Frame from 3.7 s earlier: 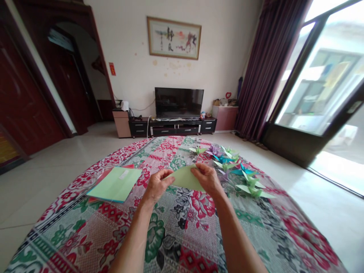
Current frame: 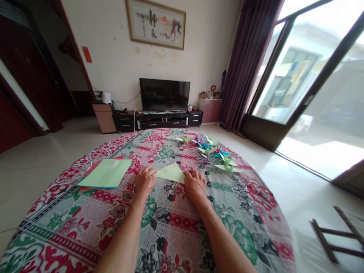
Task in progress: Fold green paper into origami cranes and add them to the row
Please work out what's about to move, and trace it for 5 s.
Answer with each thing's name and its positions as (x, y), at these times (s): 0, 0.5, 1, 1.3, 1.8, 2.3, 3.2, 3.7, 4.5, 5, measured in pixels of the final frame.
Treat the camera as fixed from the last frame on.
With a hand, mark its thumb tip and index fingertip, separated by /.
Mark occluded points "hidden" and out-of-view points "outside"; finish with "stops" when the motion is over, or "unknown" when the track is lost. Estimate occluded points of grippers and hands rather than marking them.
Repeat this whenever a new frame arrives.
left hand: (152, 174)/(157, 170) (152, 174)/(155, 171) (151, 175)/(155, 171) (150, 177)/(156, 171) (151, 175)/(157, 167) (161, 168)/(163, 162) (164, 178)/(167, 180) (161, 181)/(164, 181) (167, 172)/(163, 175) (168, 172)/(164, 174)
right hand: (186, 178)/(184, 173) (180, 179)/(183, 171) (185, 172)/(183, 169) (179, 173)/(183, 167) (180, 171)/(180, 172) (178, 169)/(176, 166) (178, 172)/(175, 168) (179, 186)/(177, 181) (186, 175)/(185, 180) (185, 176)/(187, 180)

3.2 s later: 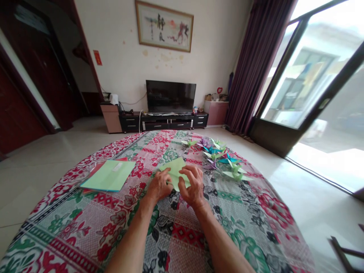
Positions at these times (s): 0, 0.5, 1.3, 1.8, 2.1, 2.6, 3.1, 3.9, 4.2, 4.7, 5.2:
left hand: (168, 183)/(170, 185) (164, 186)/(168, 187) (171, 177)/(167, 180) (172, 176)/(167, 178) (171, 176)/(167, 177) (172, 176)/(169, 176) (172, 176)/(170, 176) (172, 176)/(170, 177) (172, 176)/(170, 176) (171, 176)/(169, 177) (171, 176)/(167, 172)
right hand: (182, 178)/(179, 174) (183, 193)/(181, 187) (191, 181)/(190, 186) (190, 182)/(191, 186) (190, 182)/(191, 186) (192, 182)/(193, 187) (196, 184)/(194, 187) (203, 187)/(195, 186) (199, 186)/(196, 189) stops

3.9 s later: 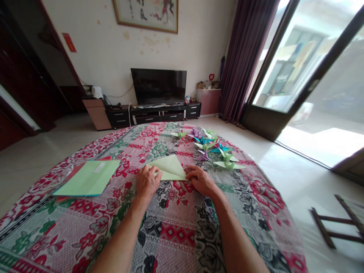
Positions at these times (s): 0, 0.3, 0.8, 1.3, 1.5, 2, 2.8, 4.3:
left hand: (161, 172)/(158, 172) (161, 172)/(158, 172) (160, 172)/(158, 173) (160, 172)/(156, 167) (159, 172)/(157, 168) (159, 171)/(157, 173) (166, 175)/(158, 172) (148, 178)/(160, 172)
right hand: (194, 180)/(185, 180) (190, 180)/(186, 183) (189, 179)/(186, 182) (188, 178)/(186, 181) (187, 178)/(183, 178) (174, 178)/(179, 181) (175, 177)/(176, 179) (182, 176)/(176, 177)

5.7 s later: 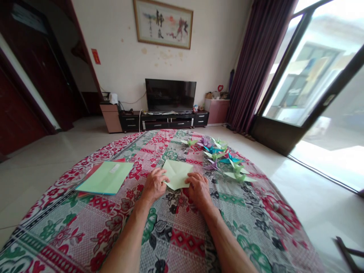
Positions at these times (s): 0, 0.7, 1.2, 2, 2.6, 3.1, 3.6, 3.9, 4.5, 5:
left hand: (162, 182)/(169, 182) (176, 179)/(177, 166) (176, 178)/(177, 172) (169, 179)/(170, 175) (169, 180)/(172, 180) (168, 182)/(171, 183) (172, 182)/(176, 182) (175, 184)/(177, 182) (172, 186)/(177, 184) (172, 185)/(177, 180)
right hand: (190, 184)/(184, 183) (197, 175)/(196, 168) (186, 181)/(182, 177) (197, 182)/(187, 170) (188, 186)/(184, 185) (184, 182)/(180, 175) (182, 181)/(180, 171) (182, 177)/(179, 171) (182, 177)/(180, 177) (180, 181)/(178, 180)

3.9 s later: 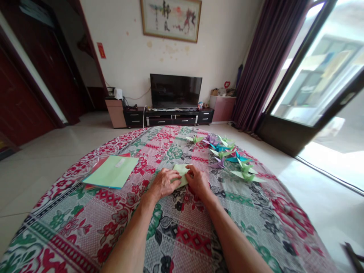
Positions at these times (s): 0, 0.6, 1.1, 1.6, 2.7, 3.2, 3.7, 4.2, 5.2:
left hand: (180, 181)/(182, 179) (177, 183)/(182, 181) (178, 181)/(183, 177) (178, 181)/(184, 175) (179, 181)/(183, 176) (179, 182)/(184, 176) (179, 182)/(184, 175) (175, 183)/(181, 176) (162, 186)/(174, 180)
right hand: (188, 174)/(185, 168) (187, 174)/(186, 174) (186, 178)/(184, 177) (186, 178)/(184, 177) (186, 177)/(182, 175) (187, 178)/(188, 176) (190, 175)/(182, 171) (183, 178)/(179, 176) (168, 188)/(178, 178)

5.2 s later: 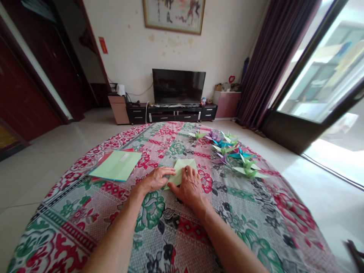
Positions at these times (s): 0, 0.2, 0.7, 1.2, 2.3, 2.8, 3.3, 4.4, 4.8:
light green origami paper sheet: (181, 171) (180, 171) (180, 172) (180, 172) (180, 171) (179, 167) (175, 181) (169, 160) (175, 167)
left hand: (164, 180)/(176, 174) (161, 180)/(176, 174) (160, 181)/(176, 173) (160, 181)/(176, 172) (176, 178)/(178, 162) (176, 169)/(175, 160) (172, 162)/(172, 159) (156, 164)/(158, 157) (160, 169)/(163, 168)
right hand: (170, 182)/(180, 173) (168, 184)/(180, 173) (164, 184)/(179, 173) (160, 188)/(179, 169) (192, 171)/(186, 170) (190, 170)/(185, 170) (188, 165)/(183, 168) (181, 172)/(176, 168) (185, 181)/(182, 177)

